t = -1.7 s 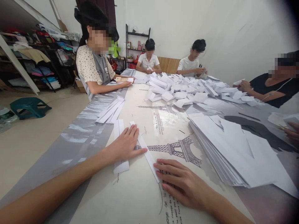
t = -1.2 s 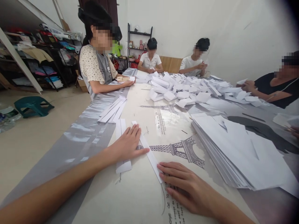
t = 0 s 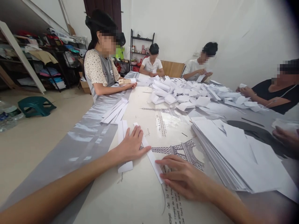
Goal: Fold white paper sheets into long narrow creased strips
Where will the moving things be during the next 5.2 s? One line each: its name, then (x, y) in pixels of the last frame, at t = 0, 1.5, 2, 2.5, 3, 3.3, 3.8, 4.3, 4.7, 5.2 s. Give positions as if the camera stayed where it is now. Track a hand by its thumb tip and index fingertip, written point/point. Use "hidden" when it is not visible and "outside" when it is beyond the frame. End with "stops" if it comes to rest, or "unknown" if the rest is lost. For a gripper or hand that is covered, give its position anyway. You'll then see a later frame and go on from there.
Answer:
long folded white paper strip: (150, 153) (148, 150) (148, 151) (153, 157) (156, 156) (156, 158) (159, 158) (160, 163) (160, 166) (158, 158)
white paper strip with curled end: (123, 145) (121, 139) (120, 140) (122, 144) stops
left hand: (152, 147)/(145, 133) (146, 138)/(141, 125) (140, 134)/(139, 123) (139, 129)/(138, 117) (140, 132)/(139, 133) (140, 132)/(138, 133) (140, 132)/(140, 132) (141, 139)/(142, 139) (142, 140)/(142, 145) (140, 132)/(141, 129)
right hand: (167, 180)/(161, 182) (170, 198)/(162, 190) (153, 158)/(163, 166) (147, 144)/(149, 148) (147, 145)/(151, 152) (148, 142)/(146, 153) (148, 141)/(148, 155) (147, 145)/(146, 158) (146, 148)/(148, 163) (148, 144)/(149, 156)

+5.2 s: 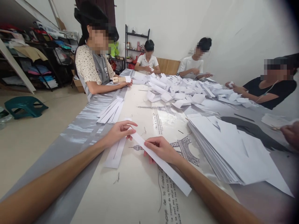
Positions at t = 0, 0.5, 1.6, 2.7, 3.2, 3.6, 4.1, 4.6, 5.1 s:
long folded white paper strip: (155, 157) (156, 156) (145, 159) (157, 154) (145, 156) (138, 158) stops
white paper strip with curled end: (118, 144) (125, 151) (124, 150) (125, 149) (126, 154) (126, 154) (124, 148) stops
left hand: (136, 131)/(137, 127) (143, 129)/(138, 137) (136, 127)/(142, 134) (126, 127)/(127, 129) (136, 134)/(139, 128) (136, 135)/(139, 128) (138, 137)/(140, 131) stops
right hand: (144, 143)/(146, 154) (146, 137)/(147, 147) (144, 141)/(140, 148) (156, 144)/(151, 144) (152, 154)/(141, 154) (144, 160)/(135, 155) (142, 160)/(135, 151) (143, 159)/(135, 151) (141, 162)/(134, 154)

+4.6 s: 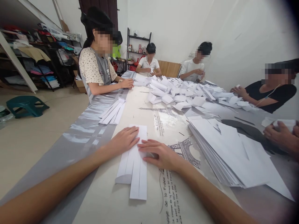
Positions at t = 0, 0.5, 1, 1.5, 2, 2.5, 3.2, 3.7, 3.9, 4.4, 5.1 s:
long folded white paper strip: (140, 159) (140, 159) (140, 159) (140, 156) (138, 151) (138, 150) (137, 147) stops
left hand: (139, 138)/(141, 132) (138, 138)/(140, 132) (139, 139)/(141, 132) (138, 137)/(139, 129) stops
right hand: (144, 160)/(137, 152) (142, 163)/(136, 155) (142, 164)/(136, 156) (140, 172)/(135, 169) (133, 189)/(138, 183) (138, 176)/(129, 173) (135, 169)/(129, 166) (138, 168)/(136, 177) (139, 174)/(137, 179) (139, 177)/(138, 179) (135, 200)/(129, 177)

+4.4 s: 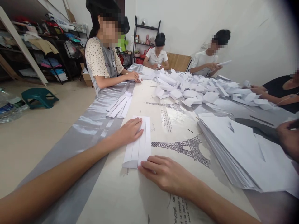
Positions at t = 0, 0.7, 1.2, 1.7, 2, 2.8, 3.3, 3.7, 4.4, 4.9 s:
long folded white paper strip: (145, 141) (145, 141) (145, 142) (145, 141) (145, 142) (146, 141) (152, 123) (151, 126) (154, 127) (150, 132)
white paper strip with curled end: (133, 142) (133, 142) (133, 142) (133, 142) (133, 142) (133, 142) (135, 154) (131, 146) stops
left hand: (142, 129)/(144, 122) (143, 129)/(144, 123) (143, 129)/(145, 122) (143, 129)/(148, 120) (143, 129)/(148, 125) (143, 129)/(147, 124) (154, 143)/(157, 136) (152, 142)/(150, 145) (151, 141)/(157, 141) (148, 137)/(160, 132)
right hand: (146, 171)/(145, 172) (142, 192)/(136, 170) (148, 185)/(139, 171) (149, 170)/(143, 171) (151, 170)/(147, 172) (154, 166)/(143, 160) (165, 141)/(157, 132) (161, 142)/(158, 146) (162, 145)/(160, 149) (163, 146)/(157, 149)

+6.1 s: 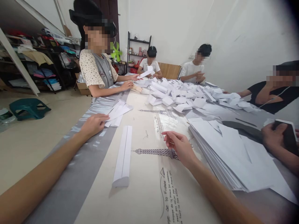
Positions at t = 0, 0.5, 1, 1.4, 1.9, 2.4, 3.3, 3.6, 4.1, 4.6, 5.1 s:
long folded white paper strip: (118, 113) (118, 112) (120, 112) (130, 116) (125, 114) stops
rectangular white paper sheet: hidden hidden hidden hidden hidden hidden (205, 132) (192, 131) (161, 153) (145, 141) (137, 130)
left hand: (105, 121)/(110, 119) (105, 123)/(110, 120) (109, 120)/(114, 116) (121, 128)/(124, 126) (122, 126)/(124, 125) (120, 126)/(123, 125) (123, 128)/(130, 122) (140, 144)/(146, 138) (135, 130)/(143, 138) (135, 127)/(135, 130) (129, 123)/(128, 124)
right hand: (168, 132)/(163, 135) (162, 136)/(158, 142) (158, 141)/(155, 146) (158, 142)/(154, 148) (200, 136)/(198, 133) unknown

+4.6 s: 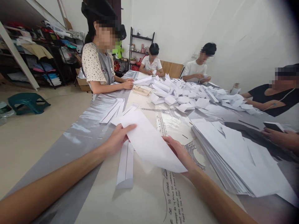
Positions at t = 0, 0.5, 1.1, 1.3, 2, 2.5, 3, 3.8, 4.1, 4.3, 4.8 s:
rectangular white paper sheet: (149, 141) (140, 129) (141, 132) (139, 132) (138, 132) (138, 134) (138, 136) (138, 139) (138, 141) (139, 140) (140, 129)
left hand: (138, 126)/(137, 129) (132, 122)/(131, 123) (135, 128)/(134, 131) (132, 125)/(130, 128) (129, 126)/(127, 127) (129, 127)/(126, 127) (129, 127)/(130, 126) (128, 126)/(129, 125) (128, 125)/(130, 126) (130, 125)/(132, 127) (142, 141)/(141, 150)
right hand: (167, 136)/(153, 139) (158, 143)/(152, 144) (156, 145)/(151, 144) (155, 146)/(152, 154) (156, 146)/(151, 152) (157, 146)/(148, 140) (156, 149)/(148, 143) (158, 160)/(148, 148) (163, 152)/(148, 155) (159, 149)/(148, 154) (154, 148)/(144, 148)

